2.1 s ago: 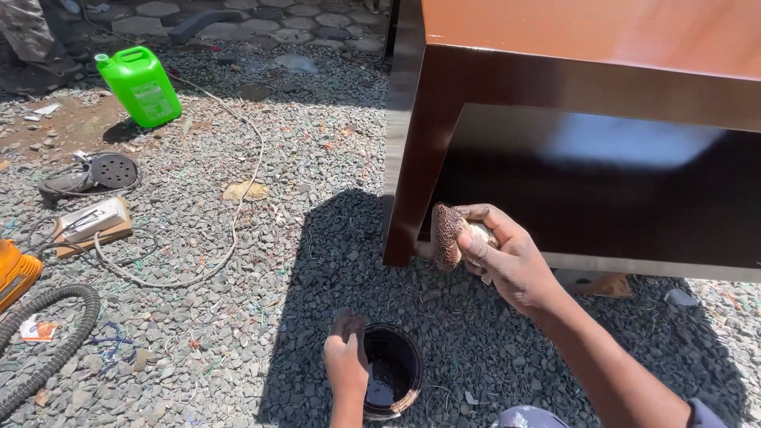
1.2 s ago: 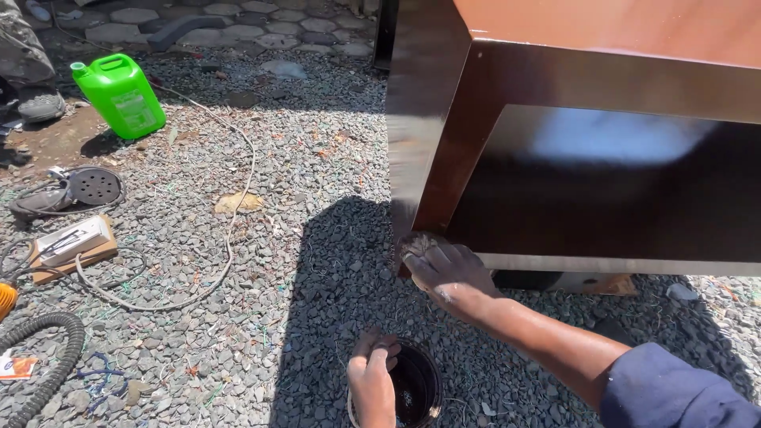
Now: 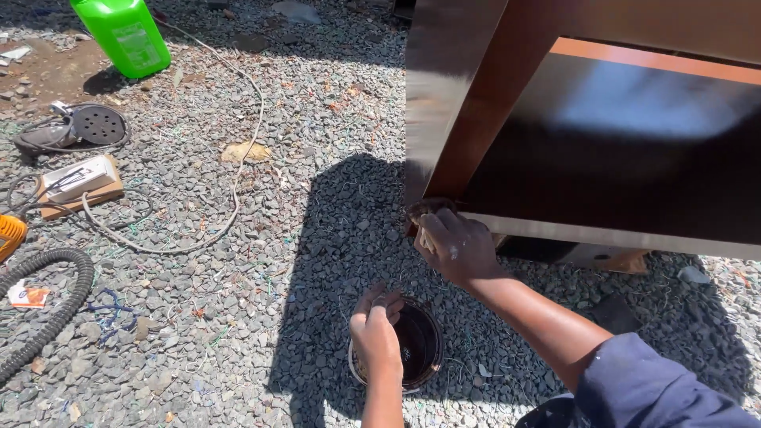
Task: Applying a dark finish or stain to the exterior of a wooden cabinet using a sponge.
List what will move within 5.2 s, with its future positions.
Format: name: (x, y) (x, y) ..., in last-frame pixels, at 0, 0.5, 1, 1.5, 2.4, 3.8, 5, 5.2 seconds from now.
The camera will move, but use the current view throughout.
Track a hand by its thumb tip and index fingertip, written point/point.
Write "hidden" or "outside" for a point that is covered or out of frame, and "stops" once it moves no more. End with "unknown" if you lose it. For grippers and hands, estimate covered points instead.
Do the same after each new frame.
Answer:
stain-soaked sponge: (429, 215) (422, 260) outside (381, 195) (503, 216) (496, 251) (433, 289) (443, 284)
left hand: (379, 305)/(385, 283) (371, 296)/(371, 277) (391, 284)/(404, 272) (315, 316)/(331, 299) (393, 286)/(407, 287) (373, 303)/(390, 306) (356, 336)/(351, 351) (342, 347)/(344, 356)
right hand: (423, 232)/(422, 225) (426, 279)/(436, 272) outside (408, 207)/(402, 214) (525, 229)/(516, 210) (513, 240)/(506, 243) (442, 267)/(432, 267) (453, 262)/(439, 266)

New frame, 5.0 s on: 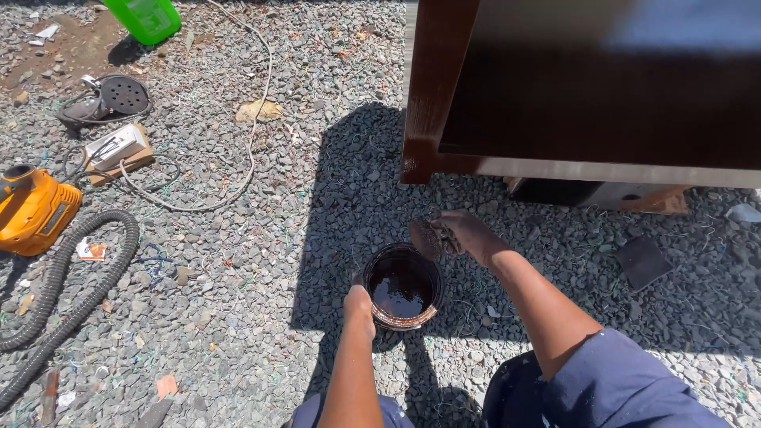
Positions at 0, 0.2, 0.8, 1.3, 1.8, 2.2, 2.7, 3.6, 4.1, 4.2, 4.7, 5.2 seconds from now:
stain-soaked sponge: (428, 238) (438, 233) (449, 194) (464, 189) (620, 195) (486, 219) (457, 272) (455, 274) (466, 285) (466, 287) (481, 301) (474, 300)
open can of brown stain: (402, 285) (401, 288) (400, 287) (420, 272) (464, 271) (468, 276) (466, 275) (470, 276) stops
left hand: (357, 282)/(357, 296) (349, 293)/(354, 301) (368, 322)/(375, 307) (395, 315)/(397, 300) (440, 311)/(439, 302) (443, 282)/(445, 291) (437, 274)/(425, 284) (438, 271)/(432, 282) stops
right hand: (435, 216)/(429, 216) (447, 210)/(435, 215) (460, 202)/(460, 204) (467, 187)/(472, 189) (614, 197)/(624, 203) (496, 210)/(495, 204) (456, 268)/(460, 271) (458, 271)/(464, 276) (464, 270)/(468, 278) (463, 273)/(465, 261) (469, 280)/(470, 282) (464, 277)/(465, 286)

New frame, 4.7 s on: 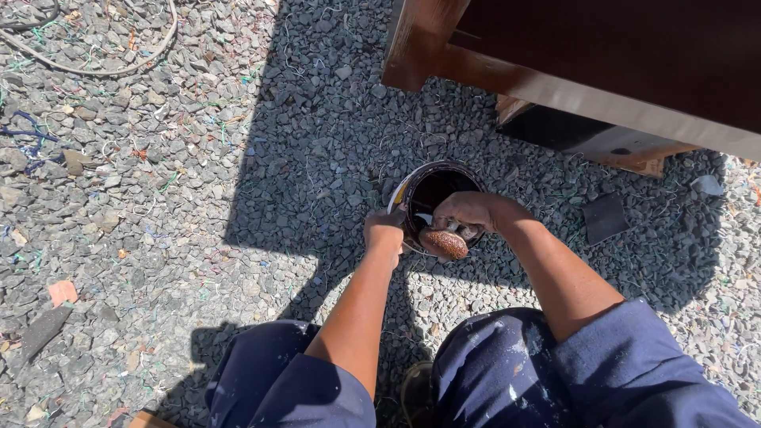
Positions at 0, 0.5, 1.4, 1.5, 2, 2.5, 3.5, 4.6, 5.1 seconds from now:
stain-soaked sponge: (445, 241) (437, 239) (446, 254) (448, 250) (482, 126) (492, 122) (606, 339) (562, 175) (641, 148)
open can of brown stain: (439, 206) (440, 207) (441, 208) (442, 208) (450, 211) (448, 221) (498, 299) (483, 292) (483, 292)
left hand: (402, 204)/(395, 214) (401, 203)/(393, 212) (413, 202)/(397, 212) (417, 204)/(400, 212) (413, 228)/(408, 226) (422, 256)/(411, 243) (461, 349)/(457, 334) (639, 256)/(614, 264) (713, 201)/(671, 218)
right hand: (437, 217)/(436, 219) (432, 213)/(430, 222) (451, 220)/(447, 231) (453, 234)/(452, 247) (501, 141)/(503, 141) (491, 119)/(496, 116) (625, 360)/(620, 360) (570, 185)/(569, 176) (633, 170)/(652, 165)

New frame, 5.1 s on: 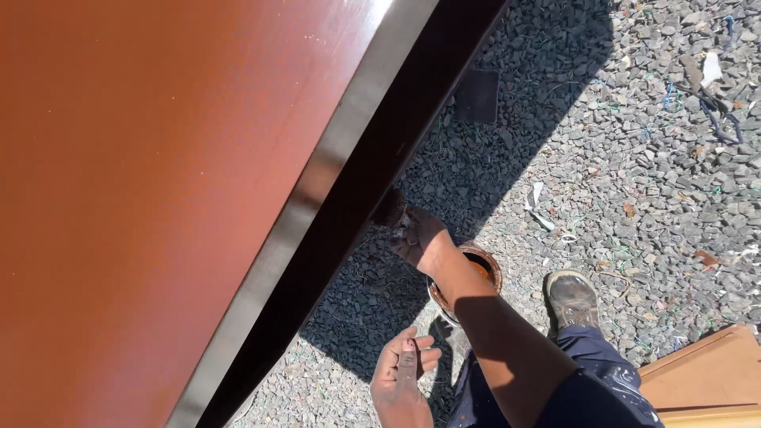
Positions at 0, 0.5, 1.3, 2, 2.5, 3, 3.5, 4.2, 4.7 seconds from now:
stain-soaked sponge: (391, 210) (492, 60) (436, 142) (417, 270) (469, 284) (474, 180) (444, 257) (409, 348) (484, 304)
left hand: (405, 341)/(415, 329) (472, 241)/(474, 238) (456, 278)/(459, 272) (396, 368)/(415, 357) (448, 371)/(468, 360) (464, 375)/(463, 356) outside outside (448, 422)/(433, 408)
right hand: (407, 213)/(405, 217) (507, 67)/(505, 62) (446, 144)/(450, 145) (431, 262)/(427, 278) (476, 272)/(475, 274) (485, 178)/(500, 179) (354, 245)/(362, 249) (414, 341)/(410, 337) (495, 282)/(483, 280)

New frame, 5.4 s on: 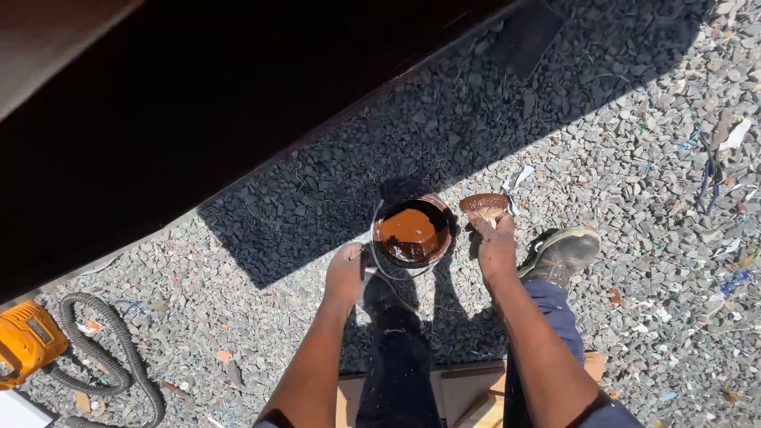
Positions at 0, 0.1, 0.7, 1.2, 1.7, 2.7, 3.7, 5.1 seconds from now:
stain-soaked sponge: (484, 207) (481, 205) (564, 196) outside outside outside outside outside
open can of brown stain: (413, 229) (413, 229) (483, 212) (720, 154) (751, 123) stops
left hand: (372, 248)/(361, 244) (376, 237)/(360, 232) (467, 239)/(456, 201) (745, 157)/(707, 124) (752, 149)/(712, 140) (633, 111)/(650, 135) (688, 190)/(657, 169) (625, 242)/(615, 231)
right hand: (478, 219)/(490, 222) (471, 215)/(478, 224) (553, 204)/(550, 220) outside outside outside outside outside

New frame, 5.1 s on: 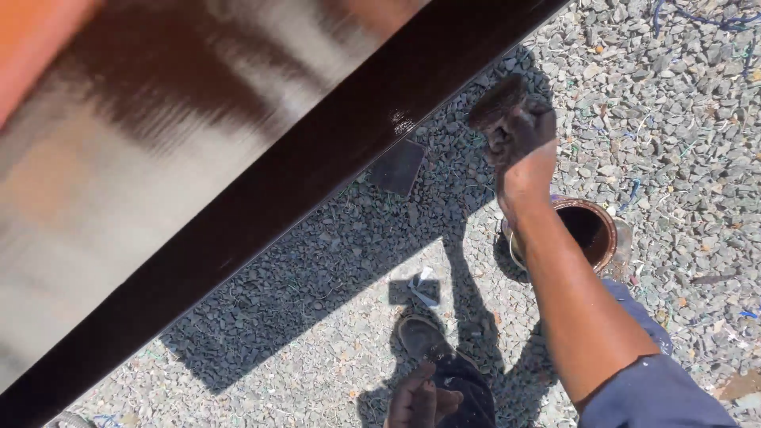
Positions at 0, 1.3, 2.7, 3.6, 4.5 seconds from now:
stain-soaked sponge: (497, 105) (605, 239) hidden hidden hidden
open can of brown stain: (575, 235) (569, 232) outside hidden hidden
left hand: (425, 386)/(431, 369) (526, 254)/(518, 242) unknown
right hand: (514, 109)/(507, 105) (609, 240)/(618, 238) unknown

